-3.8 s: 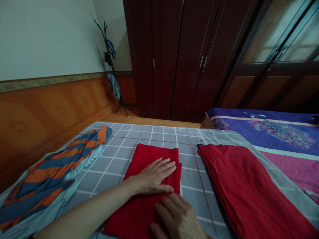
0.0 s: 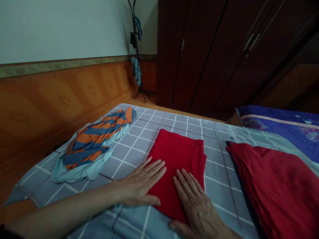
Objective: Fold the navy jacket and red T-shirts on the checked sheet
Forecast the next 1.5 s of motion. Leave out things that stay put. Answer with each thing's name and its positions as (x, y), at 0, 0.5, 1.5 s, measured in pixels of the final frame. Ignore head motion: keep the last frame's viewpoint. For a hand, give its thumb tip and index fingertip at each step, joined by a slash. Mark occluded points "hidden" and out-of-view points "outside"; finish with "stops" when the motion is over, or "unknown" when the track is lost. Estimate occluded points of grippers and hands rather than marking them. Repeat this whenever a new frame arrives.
left hand: (160, 208)/(168, 171) (155, 193)/(162, 157) (154, 194)/(161, 158)
right hand: (172, 225)/(174, 180) (145, 208)/(154, 167) (182, 156)/(192, 145)

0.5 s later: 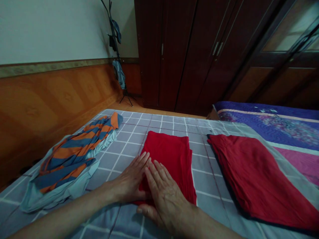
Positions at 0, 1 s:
right hand: (140, 212)/(145, 169) (171, 154)/(179, 142)

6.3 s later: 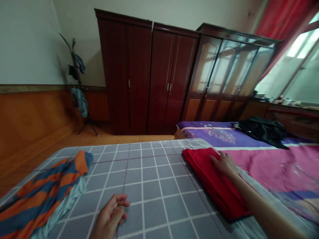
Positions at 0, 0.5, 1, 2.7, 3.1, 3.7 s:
folded red T-shirt: (215, 178) (200, 152) stops
orange and blue striped T-shirt: (42, 193) (42, 193) (42, 193) (153, 189) (157, 172) (160, 176)
left hand: (128, 204)/(126, 199) (121, 208)/(126, 196) (89, 177)/(95, 169) (129, 143)/(131, 149) (150, 158)/(147, 146) (153, 155)/(152, 156)

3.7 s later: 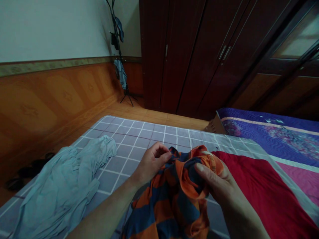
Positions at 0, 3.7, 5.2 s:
orange and blue striped T-shirt: (172, 196) (155, 193) (166, 165)
left hand: (172, 155)/(172, 153) (114, 165)/(126, 153) (125, 135)/(125, 136)
right hand: (194, 166)/(188, 170) outside (252, 151)/(241, 152)

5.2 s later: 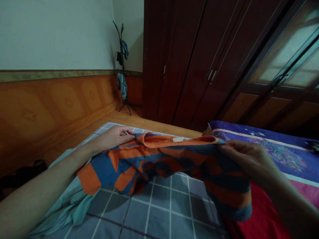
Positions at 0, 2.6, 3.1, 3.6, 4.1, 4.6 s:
orange and blue striped T-shirt: (164, 159) (186, 81) (168, 145) (157, 181) (159, 174) (160, 173)
left hand: (134, 136)/(132, 137) (92, 9)/(99, 17) unknown

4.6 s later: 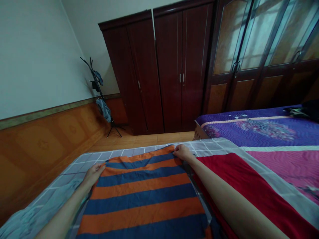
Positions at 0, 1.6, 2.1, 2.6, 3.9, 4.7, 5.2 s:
orange and blue striped T-shirt: (145, 199) (151, 186) (147, 184) (148, 186) (148, 192) (151, 192) (150, 202)
left hand: (107, 165)/(106, 167) (115, 148)/(114, 148) (110, 145)/(111, 146) (113, 147)/(113, 150) (113, 150)/(115, 147) (129, 153)/(130, 150) (124, 162)/(124, 156)
right hand: (172, 150)/(174, 150) (177, 151)/(174, 150) (179, 149)/(177, 151) (176, 147)/(175, 149) (174, 142)/(175, 147) (177, 142)/(176, 143) (177, 149)/(177, 143)

